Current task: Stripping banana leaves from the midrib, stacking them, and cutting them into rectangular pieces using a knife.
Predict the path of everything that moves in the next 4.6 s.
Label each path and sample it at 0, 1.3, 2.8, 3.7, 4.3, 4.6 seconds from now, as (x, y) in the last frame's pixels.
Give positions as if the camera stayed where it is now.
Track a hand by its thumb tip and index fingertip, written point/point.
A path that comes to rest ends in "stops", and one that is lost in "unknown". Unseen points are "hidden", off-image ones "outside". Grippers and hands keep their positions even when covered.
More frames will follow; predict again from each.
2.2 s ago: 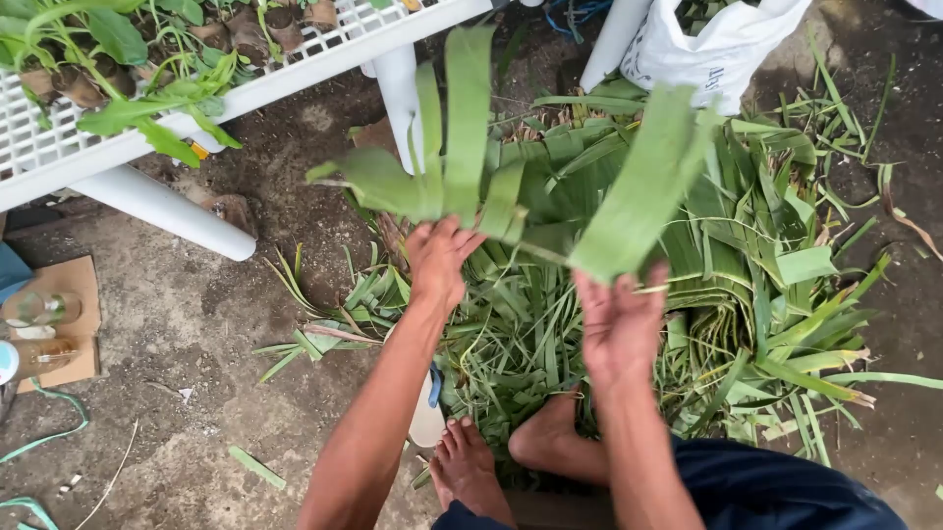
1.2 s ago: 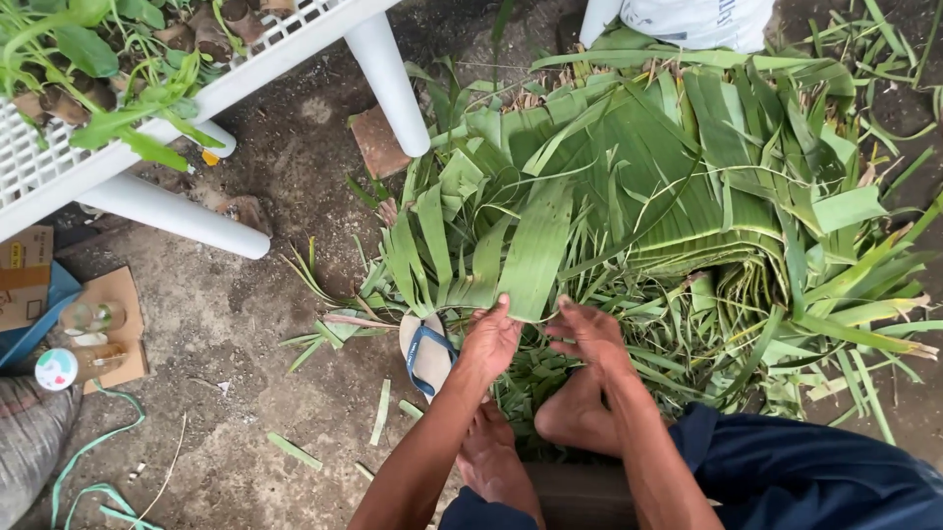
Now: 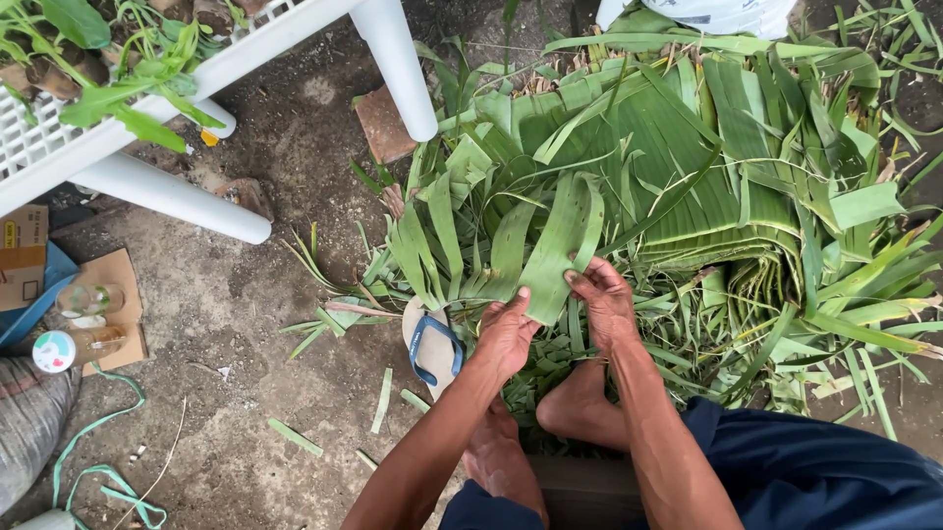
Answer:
left hand: (520, 288)/(519, 297) (531, 273)/(524, 286) (542, 288)/(536, 294) (545, 289)/(541, 285) (543, 287)/(536, 295) (537, 292)/(532, 299)
right hand: (563, 277)/(575, 257) (586, 269)/(591, 271) (572, 277)/(574, 278) (570, 278)/(574, 280) (568, 280)/(567, 281) (588, 242)/(596, 233)

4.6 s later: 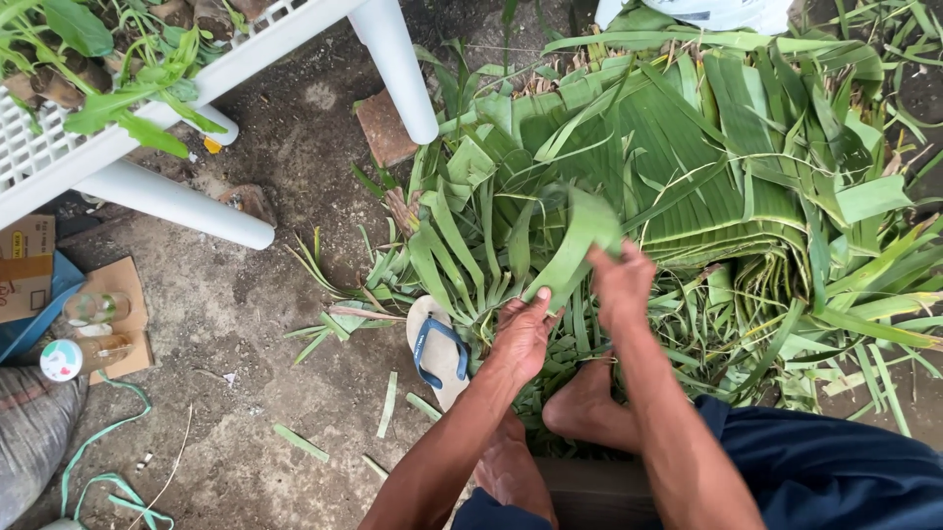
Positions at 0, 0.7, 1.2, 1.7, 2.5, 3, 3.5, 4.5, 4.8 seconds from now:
split banana leaf section: (516, 258) (505, 260) (502, 250) (485, 254) (493, 259) (491, 262) (483, 278) (496, 259) (494, 254)
bunch of banana leaf strips: hidden hidden (618, 251) (679, 233) (580, 259) (579, 276) (617, 227) (618, 251) (652, 254)
left hand: (542, 294)/(538, 301) (530, 291)/(526, 302) (552, 272)/(555, 290) (531, 288)/(539, 296) (541, 295)/(534, 312) (542, 285)/(532, 307) (532, 288)/(531, 308) (534, 281)/(545, 286) (540, 276)/(546, 280)
right hand: (593, 244)/(601, 235) (565, 275)/(573, 276) (595, 264)/(606, 266) (662, 247)/(671, 244) (553, 285)/(563, 283) (552, 297)/(560, 291) (633, 227)/(627, 216) (593, 276)/(604, 281) (636, 257)/(645, 256)

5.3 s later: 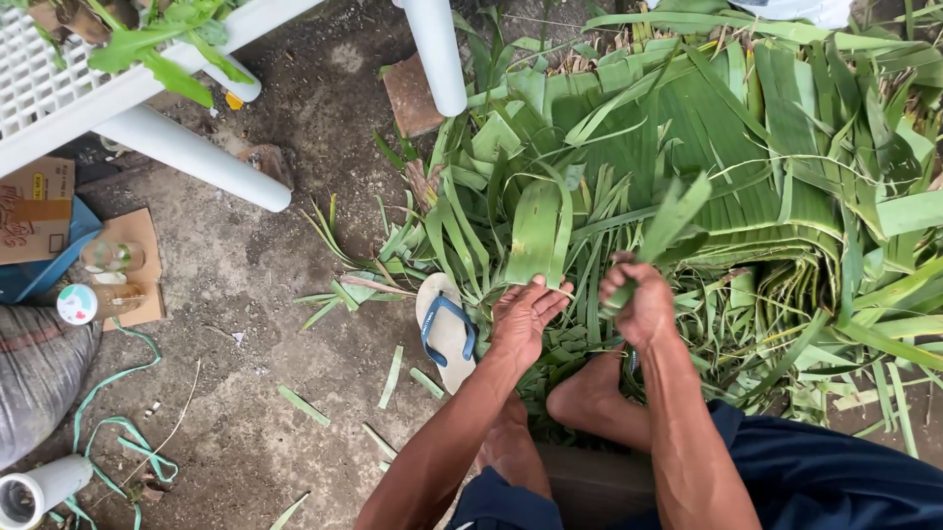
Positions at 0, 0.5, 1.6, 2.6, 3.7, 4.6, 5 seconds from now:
split banana leaf section: (508, 238) (509, 238) (532, 247) (546, 242) (541, 257) (521, 235) (528, 240)
bunch of banana leaf strips: (660, 233) (602, 241) (620, 227) (630, 224) (834, 153) (697, 231) (609, 241)
left hand: (539, 280)/(541, 282) (532, 265)/(535, 284) (540, 285)/(541, 286) (549, 279)/(544, 266) (536, 288)/(524, 296) (531, 271)/(526, 259) (528, 280)/(522, 283)
right hand: (625, 264)/(618, 254) (570, 267)/(581, 270) (581, 249)/(590, 253) (589, 257)/(604, 257) (805, 132)/(833, 113) (664, 231)/(665, 241) (584, 274)/(576, 274)

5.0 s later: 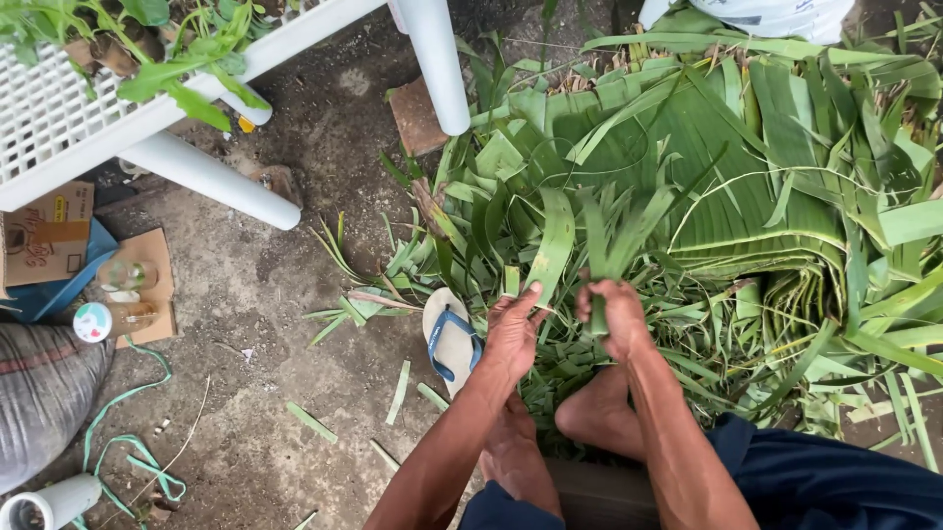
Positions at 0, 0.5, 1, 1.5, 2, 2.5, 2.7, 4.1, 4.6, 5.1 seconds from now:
split banana leaf section: (533, 250) (532, 252) (534, 254) (534, 253) (533, 255) (540, 259) (541, 271) (540, 263) (550, 272) (519, 246)
bunch of banana leaf strips: (613, 250) (600, 246) (597, 245) (595, 244) (594, 245) (614, 227) (771, 137) (670, 229) (617, 236) (641, 250)
left hand: (534, 289)/(527, 293) (535, 294)/(528, 288) (536, 295)/(528, 287) (540, 294)/(533, 287) (546, 290)/(537, 282) (543, 296)/(538, 289) (542, 300)/(537, 295) (556, 295)/(566, 295) (567, 305)/(571, 309) (526, 274)/(531, 270)
right hand: (589, 283)/(581, 283) (568, 270)/(569, 282) (556, 281)/(564, 284) (555, 283)/(565, 291) (552, 280)/(562, 290) (581, 252)/(585, 253) (733, 140)/(741, 132) (654, 242)/(644, 249) (584, 269)/(581, 281) (604, 260)/(619, 265)

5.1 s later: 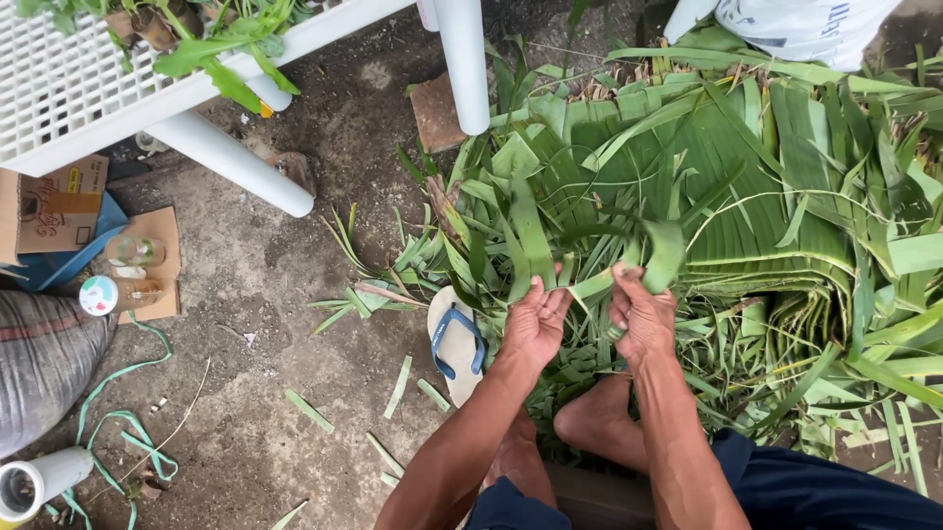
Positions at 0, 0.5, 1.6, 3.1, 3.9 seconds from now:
split banana leaf section: (530, 247) (546, 205) (558, 250) (578, 261) (587, 266)
bunch of banana leaf strips: (656, 258) (844, 268) (672, 265) (660, 269) (683, 262)
left hand: (537, 276)/(542, 272) (568, 264)/(553, 287) (553, 297)/(548, 285) (565, 307)/(559, 292) (561, 313)/(554, 298)
right hand: (618, 266)/(632, 272) (891, 249)/(881, 259) (634, 282)/(624, 280) (608, 288)/(615, 291) (625, 285)/(640, 280)

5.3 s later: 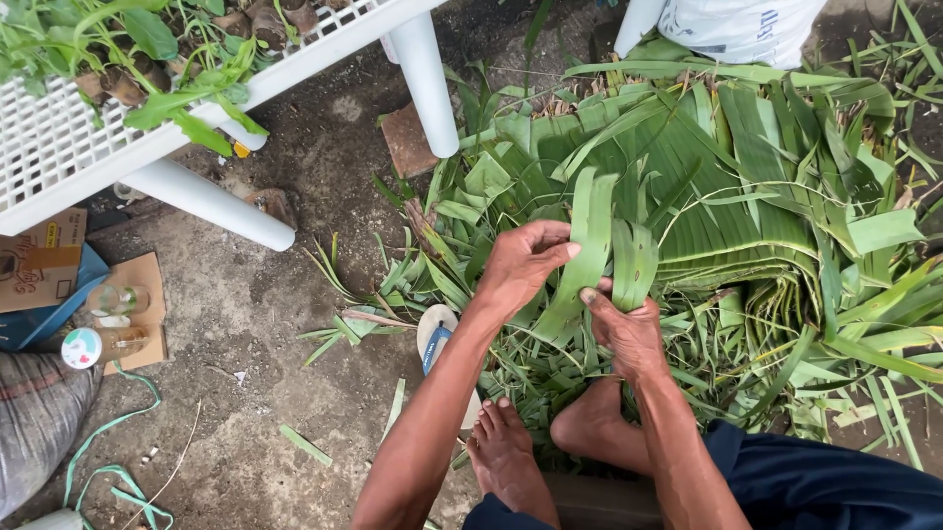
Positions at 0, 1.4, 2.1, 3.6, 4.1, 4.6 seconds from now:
split banana leaf section: (575, 265) (584, 272) (561, 269) (515, 266) (514, 267) (524, 267)
bunch of banana leaf strips: (634, 265) (611, 252) (626, 258) (630, 270) (619, 301) (621, 279)
left hand: (578, 252)/(575, 235) (589, 258)/(586, 250) (557, 301)/(565, 304) (523, 304)/(528, 308) (527, 295)/(530, 300) (538, 306)/(537, 309)
right hand: (585, 294)/(597, 288) (588, 289)/(591, 301) (587, 286)/(601, 292) (611, 282)/(609, 283) (591, 293)/(569, 315) (588, 294)/(578, 322)

